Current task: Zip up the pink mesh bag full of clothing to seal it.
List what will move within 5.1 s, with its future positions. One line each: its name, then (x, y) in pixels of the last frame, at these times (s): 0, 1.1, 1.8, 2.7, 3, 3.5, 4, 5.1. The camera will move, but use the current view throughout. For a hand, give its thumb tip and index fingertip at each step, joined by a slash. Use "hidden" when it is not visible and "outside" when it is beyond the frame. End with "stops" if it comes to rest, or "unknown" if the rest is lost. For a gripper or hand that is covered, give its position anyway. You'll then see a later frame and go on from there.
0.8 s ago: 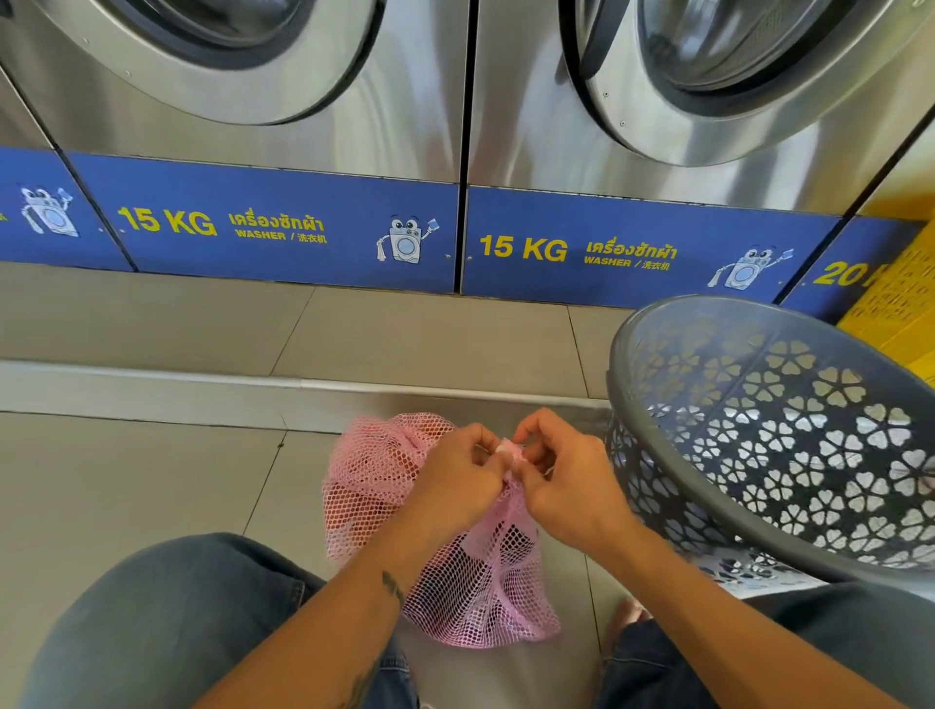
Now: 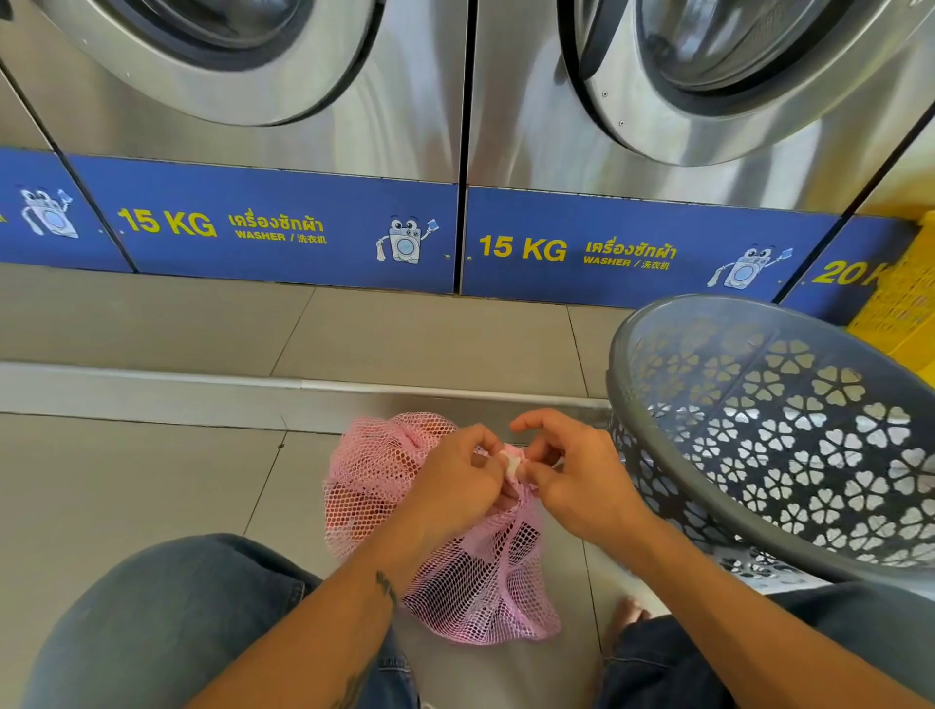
left hand: (502, 455)/(507, 460) (510, 479)/(515, 489) (508, 479)/(516, 482) (507, 471)/(514, 480) (501, 478)/(516, 468) (472, 468)/(485, 477) (489, 451)/(486, 438) (431, 499)/(401, 461)
right hand: (525, 469)/(509, 432) (527, 477)/(510, 461) (529, 472)/(515, 457) (523, 469)/(514, 466) (525, 464)/(522, 459) (530, 473)/(507, 456) (542, 447)/(526, 429) (439, 514)/(464, 479)

